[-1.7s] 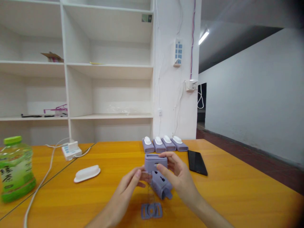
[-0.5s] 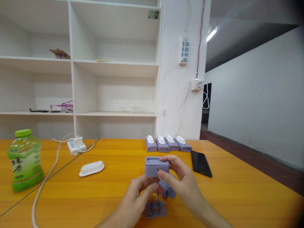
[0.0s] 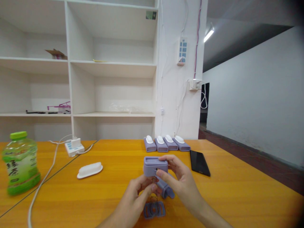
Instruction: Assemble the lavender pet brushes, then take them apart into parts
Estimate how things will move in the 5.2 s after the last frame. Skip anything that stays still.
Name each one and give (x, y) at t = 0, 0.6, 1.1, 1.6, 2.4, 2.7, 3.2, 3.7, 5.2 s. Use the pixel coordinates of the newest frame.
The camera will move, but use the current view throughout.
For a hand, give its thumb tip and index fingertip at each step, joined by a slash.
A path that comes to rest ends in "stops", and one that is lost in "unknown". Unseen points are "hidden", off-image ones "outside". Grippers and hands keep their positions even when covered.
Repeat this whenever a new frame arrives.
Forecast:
lavender brush body: (165, 188) (165, 188) (165, 188) (165, 188) (165, 188) (165, 188) (165, 188) (144, 175) (136, 179)
lavender end cap: (156, 167) (155, 167) (154, 170) (154, 173) (172, 154) (174, 156) (180, 157) (183, 159) (172, 175)
metal spring with lavender plate: (154, 206) (154, 207) (153, 207) (151, 204) (154, 184) (153, 179) (155, 147) (159, 162) (153, 177)
left hand: (158, 184)/(162, 177) (158, 184)/(162, 179) (157, 181)/(162, 184) (157, 180)/(162, 185) (157, 196)/(155, 178) (156, 188)/(154, 172) (154, 189)/(156, 168) (139, 184)/(137, 172) (146, 195)/(144, 169)
right hand: (159, 171)/(160, 161) (158, 171)/(159, 162) (157, 175)/(157, 166) (157, 178)/(157, 171) (172, 155)/(176, 154) (176, 151)/(177, 149) (178, 147)/(173, 149) (181, 148)/(176, 152) (167, 165)/(166, 166)

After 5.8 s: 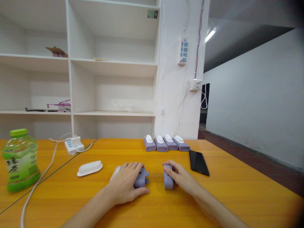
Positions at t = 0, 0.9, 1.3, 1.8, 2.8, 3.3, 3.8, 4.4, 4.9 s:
lavender brush body: (134, 177) (130, 181) (129, 181) (130, 180) (138, 181) (138, 182) (139, 181) (141, 179) (141, 182)
lavender end cap: (168, 177) (153, 184) (154, 183) (153, 183) (156, 182) (155, 182) (155, 182) (159, 180) (158, 181)
white oval brush head: (90, 168) (90, 168) (90, 168) (90, 168) (90, 168) (90, 168) (90, 168) (93, 166) (132, 164)
translucent roller cover: (115, 173) (114, 178) (113, 178) (115, 175) hidden hidden hidden (126, 177) (123, 183)
left hand: (149, 191)/(145, 170) (143, 193)/(149, 178) (143, 193)/(148, 178) (145, 192)/(152, 177) (139, 198)/(139, 170) (139, 199)/(140, 170) (140, 200)/(141, 170) (99, 169)/(97, 163) (134, 170)/(135, 157)
right hand: (164, 167)/(163, 166) (154, 199)/(148, 174) (154, 196)/(151, 173) (153, 196)/(150, 174) (156, 200)/(154, 172) (155, 198)/(153, 173) (155, 198)/(153, 170) (153, 198)/(152, 170) (152, 197)/(151, 168)

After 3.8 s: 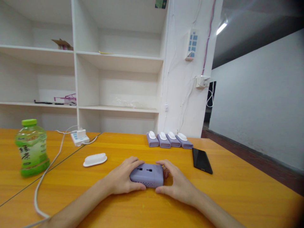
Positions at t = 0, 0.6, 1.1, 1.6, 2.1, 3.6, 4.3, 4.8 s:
lavender brush body: (143, 175) (145, 172) (145, 175) (147, 179) stops
lavender end cap: (159, 176) (162, 175) (162, 176) (162, 178) (163, 179) (166, 184) (166, 184) (167, 178)
white oval brush head: (95, 160) (98, 157) (138, 157) (149, 167) (150, 168) (151, 171) (150, 170) (150, 168)
translucent roller cover: hidden (131, 170) (128, 176) hidden hidden hidden hidden hidden
left hand: (144, 192)/(145, 165) (104, 161)/(102, 155) (138, 164)/(139, 151) (149, 175)/(150, 162) (148, 175)/(150, 163) (147, 192)/(146, 165) (148, 191)/(147, 163) (146, 187)/(148, 159)
right hand: (158, 191)/(157, 165) (156, 191)/(155, 164) (155, 190)/(155, 163) (155, 192)/(155, 159) (155, 193)/(154, 159) (156, 176)/(155, 163) (153, 176)/(153, 164) (154, 175)/(154, 161)

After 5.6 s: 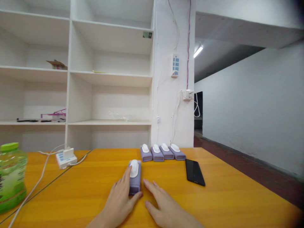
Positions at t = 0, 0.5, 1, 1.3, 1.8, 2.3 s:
lavender brush body: (135, 179) (134, 156) stops
white oval brush head: (134, 168) (133, 151) stops
left hand: (138, 192)/(131, 167) (139, 162)/(134, 150) (136, 166)/(136, 153) (136, 166)/(137, 155) (136, 165)/(138, 156) (136, 165)/(139, 158)
right hand: (148, 204)/(146, 181) (148, 204)/(144, 186) (186, 165)/(187, 164) (193, 160)/(195, 161) (204, 168)/(207, 166) (201, 168)/(204, 165)

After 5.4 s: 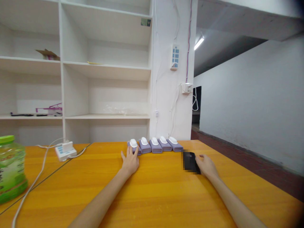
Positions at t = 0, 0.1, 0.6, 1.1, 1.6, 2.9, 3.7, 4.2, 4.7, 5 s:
lavender brush body: (134, 148) (134, 148) (134, 156) (139, 175) (146, 176) (150, 176) (149, 173) stops
lavender end cap: hidden hidden (137, 162) (153, 175) (158, 174) (162, 173) hidden hidden hidden hidden
white oval brush head: (133, 143) (133, 143) (133, 150) (139, 166) (149, 167) (152, 167) (149, 165) (147, 164) stops
translucent roller cover: hidden hidden hidden (124, 170) (135, 178) (109, 168) stops
left hand: (136, 158)/(138, 147) (136, 157)/(138, 148) (135, 171)/(139, 157) (132, 167)/(134, 161) (145, 187)/(145, 170) (131, 177)/(137, 167) (140, 185)/(142, 173) stops

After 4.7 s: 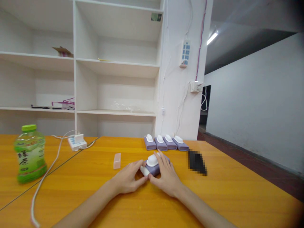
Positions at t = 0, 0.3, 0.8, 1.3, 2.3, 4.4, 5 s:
lavender brush body: (153, 167) (153, 168) (153, 168) (153, 169) (154, 168) (154, 168) (149, 172)
lavender end cap: hidden hidden hidden hidden hidden (167, 166) (161, 170)
white oval brush head: (152, 160) (152, 160) (152, 160) (152, 160) (155, 159) (154, 160) (147, 166)
small white roller: (144, 171) (144, 170) (144, 171) (142, 173) (122, 159) (100, 153) (101, 153)
left hand: (147, 179)/(148, 168) (146, 178)/(147, 167) (147, 176)/(146, 171) (142, 179)/(146, 167) (124, 157)/(124, 160) (106, 155)/(103, 148) (147, 188)/(146, 155)
right hand: (152, 176)/(154, 154) (150, 179)/(154, 153) (150, 179)/(153, 154) (149, 182)/(154, 154) (155, 178)/(157, 153) (159, 176)/(160, 159) (154, 178)/(155, 160)

